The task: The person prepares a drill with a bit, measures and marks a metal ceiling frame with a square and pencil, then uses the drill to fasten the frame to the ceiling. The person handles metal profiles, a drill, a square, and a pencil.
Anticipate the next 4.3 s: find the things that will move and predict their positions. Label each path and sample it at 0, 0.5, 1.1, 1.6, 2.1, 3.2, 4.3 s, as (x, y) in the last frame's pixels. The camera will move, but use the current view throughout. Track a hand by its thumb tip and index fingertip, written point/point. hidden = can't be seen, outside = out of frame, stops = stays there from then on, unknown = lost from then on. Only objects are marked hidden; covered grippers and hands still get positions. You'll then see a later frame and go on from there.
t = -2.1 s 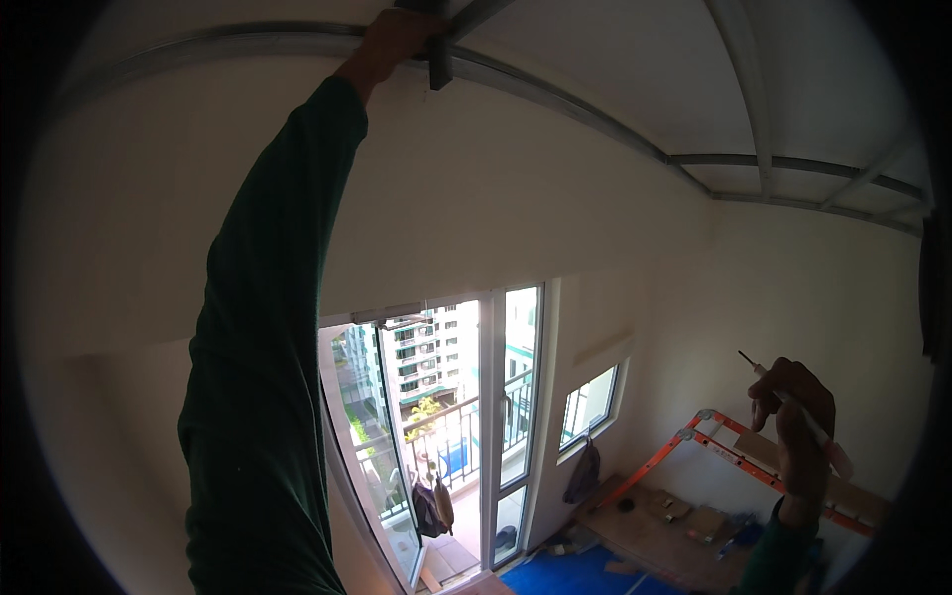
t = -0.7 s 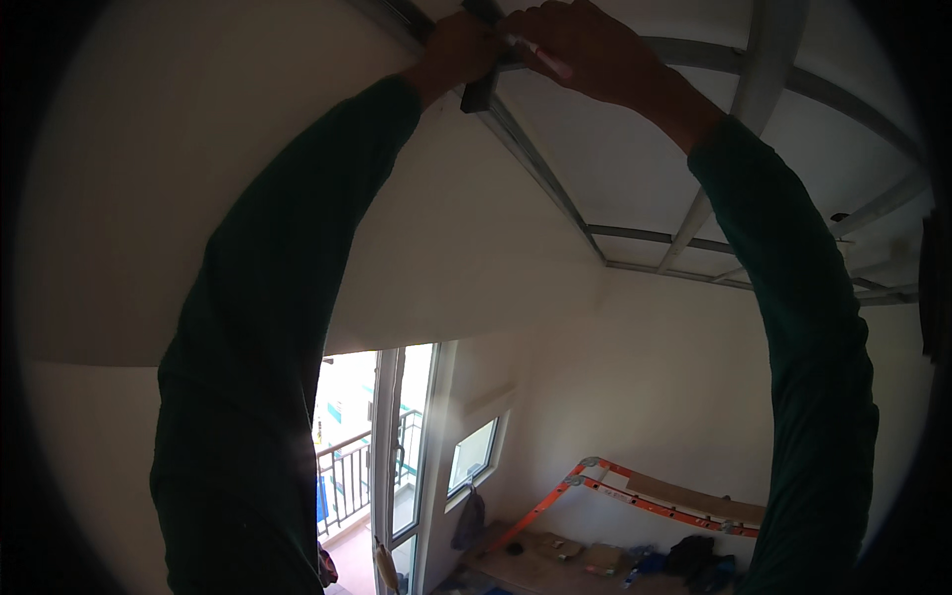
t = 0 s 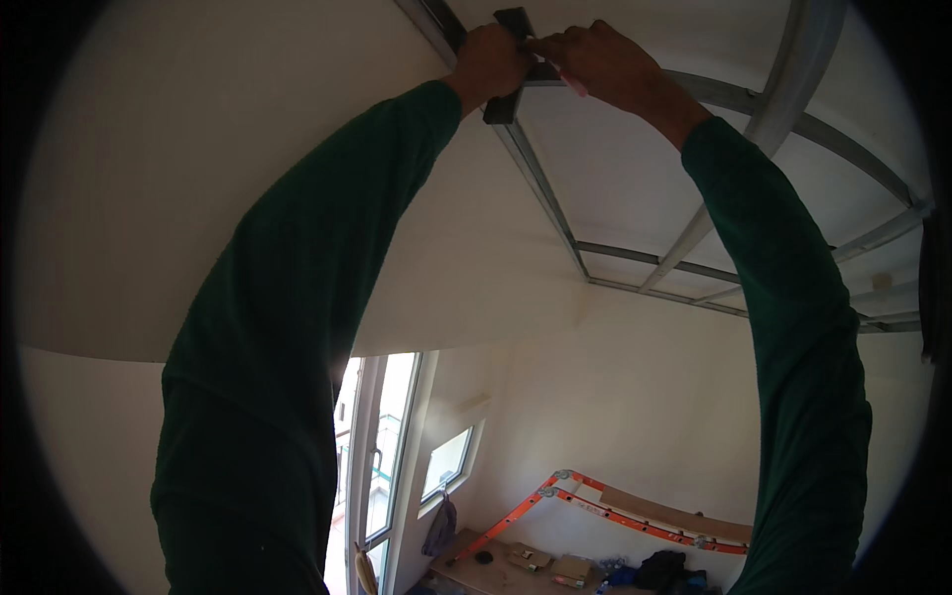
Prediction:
L-shaped metal bracket: (509, 77) (505, 79) (504, 82) (505, 84) (506, 88) (475, 81) (464, 71)
white and red marker pen: (562, 73) (558, 71) (553, 69) (551, 67) (552, 64) hidden (555, 501)
left hand: (533, 58)/(515, 60) (533, 58)/(509, 55) (535, 58)/(509, 56) (529, 55)/(500, 56) (534, 55)/(505, 58) (509, 44)/(484, 45) (486, 47)/(482, 44)
right hand: (567, 66)/(531, 41) (563, 62)/(528, 43) (556, 58)/(528, 42) (554, 60)/(549, 52) (557, 58)/(553, 53) (527, 24)/(533, 23) (551, 499)/(539, 496)

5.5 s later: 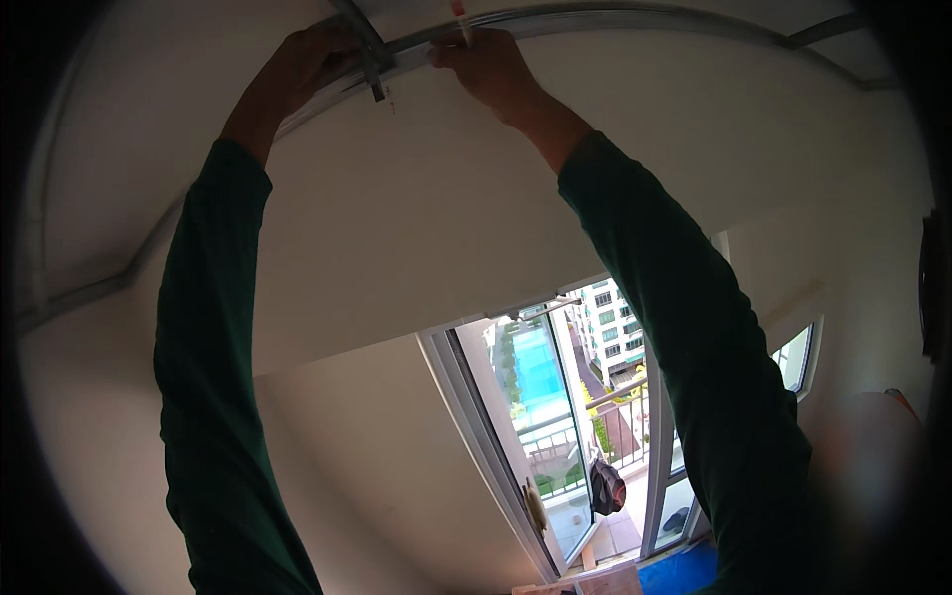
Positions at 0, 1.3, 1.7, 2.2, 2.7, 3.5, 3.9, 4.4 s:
L-shaped metal bracket: (369, 62) (374, 55) (396, 47) (397, 30) (388, 34) (413, 27) (401, 25) (414, 20)
white and red marker pen: (461, 21) (524, 71) (444, 94) (448, 89) (451, 84) (285, 12) hidden hidden
left hand: (352, 37)/(365, 35) (349, 28)/(362, 18) (364, 32)/(374, 24) (371, 30)/(380, 21) (390, 61)/(407, 51) (399, 35)/(420, 40) (385, 33)/(408, 45) (397, 33)/(415, 43)
right hand: (432, 53)/(437, 52) (473, 44)/(462, 81) (401, 97)/(421, 98) (409, 81)/(418, 77) (411, 79)/(423, 75) (288, 50)/(312, 36) (325, 11)/outside (327, 14)/outside

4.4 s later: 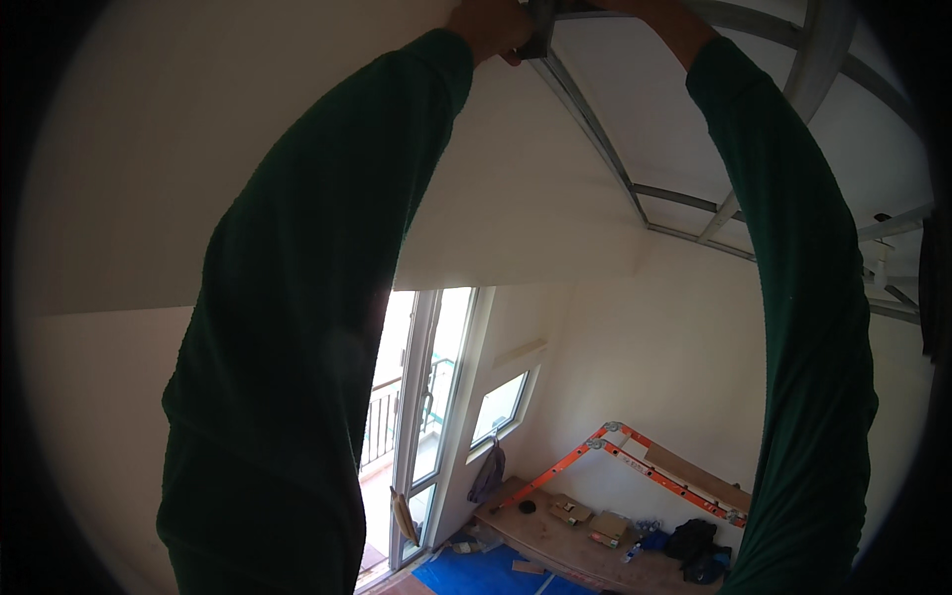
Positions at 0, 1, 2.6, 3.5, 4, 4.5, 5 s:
L-shaped metal bracket: (538, 30) (540, 30) hidden outside outside hidden hidden
right hand: outside outside (683, 440)/(661, 440) outside outside outside outside

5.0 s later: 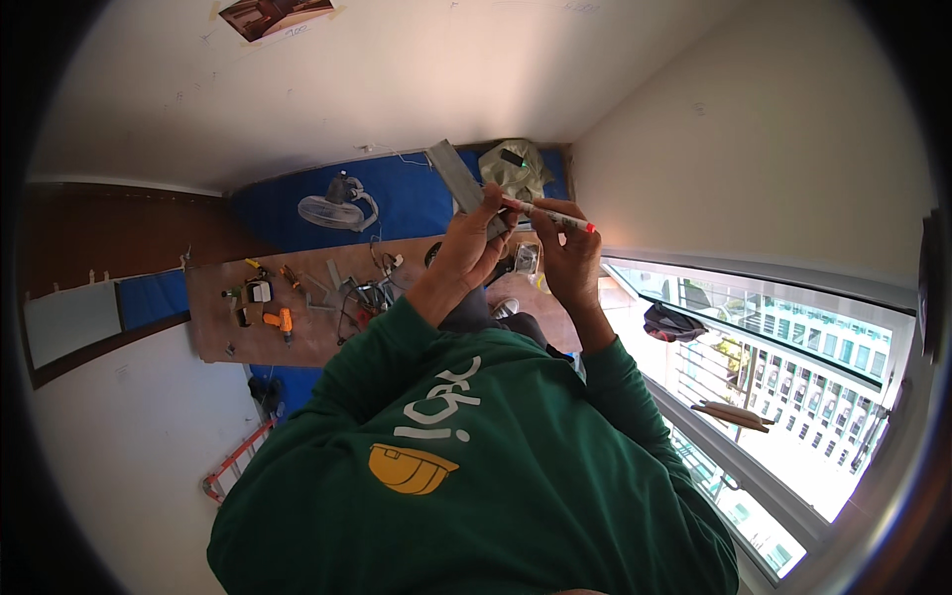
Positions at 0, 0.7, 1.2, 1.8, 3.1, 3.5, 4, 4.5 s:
L-shaped metal bracket: (461, 181) (467, 246) (452, 259) (471, 263) (345, 472) (285, 446) (307, 338) (356, 337)
white and red marker pen: (549, 216) (605, 273) (578, 330) (545, 321) (545, 304) stops
left hand: (490, 188)/(503, 200) (489, 265)/(496, 262) (443, 253)/(463, 270) (465, 271)/(469, 289) (340, 472)/(361, 475) (282, 450)/(301, 451) (310, 346)/(319, 352) (362, 344)/(362, 352)
right hand: (540, 210)/(537, 205) (596, 272)/(586, 284) (571, 327)/(571, 338) (536, 328)/(544, 333) (536, 301)/(526, 300) (519, 489)/(465, 481) (416, 355)/(428, 358) (417, 358)/(427, 360)

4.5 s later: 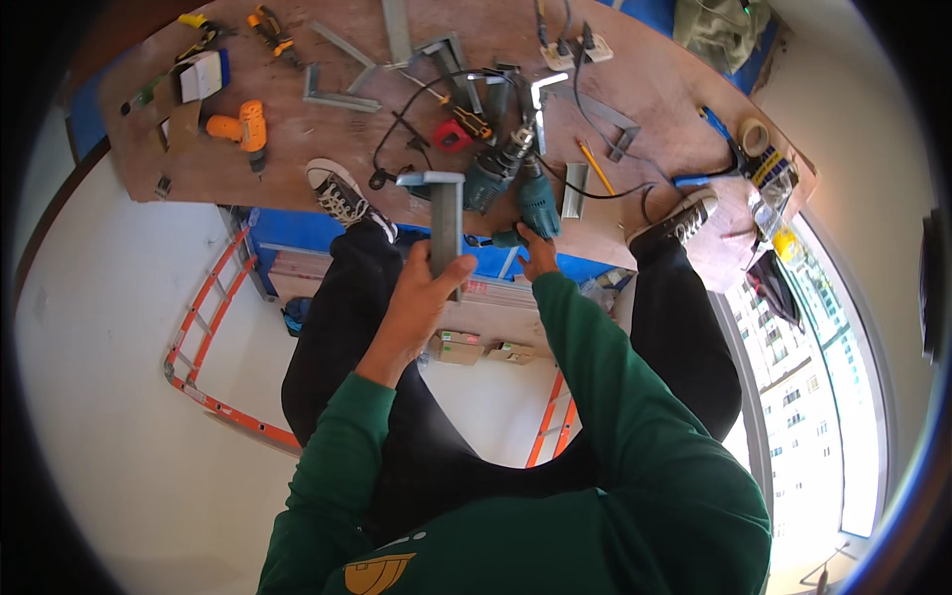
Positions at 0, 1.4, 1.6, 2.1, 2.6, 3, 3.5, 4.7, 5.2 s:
L-shaped metal bracket: (445, 216) (638, 73) (649, 78) (641, 55) (641, 72) (639, 73) (641, 72) (646, 75) (648, 76)
teal corded drill: (535, 205) (731, 175) (721, 166) (713, 149) (717, 136) (711, 133) (714, 133) (708, 126) (708, 126)
left hand: (471, 252)/(453, 251) (631, 82)/(623, 55) (658, 59)/(689, 45) (615, 32)/(610, 15) (626, 79)/(632, 52) (625, 76)/(629, 53) (626, 77)/(632, 53) (634, 83)/(640, 54) (634, 79)/(640, 55)
right hand: (518, 221)/(527, 220) (721, 199)/(727, 181) (709, 192)/(719, 172) (701, 175)/(712, 154) (705, 159)/(717, 144) (699, 157)/(715, 139) (701, 157)/(719, 140) (701, 155)/(723, 125) (702, 159)/(724, 125)

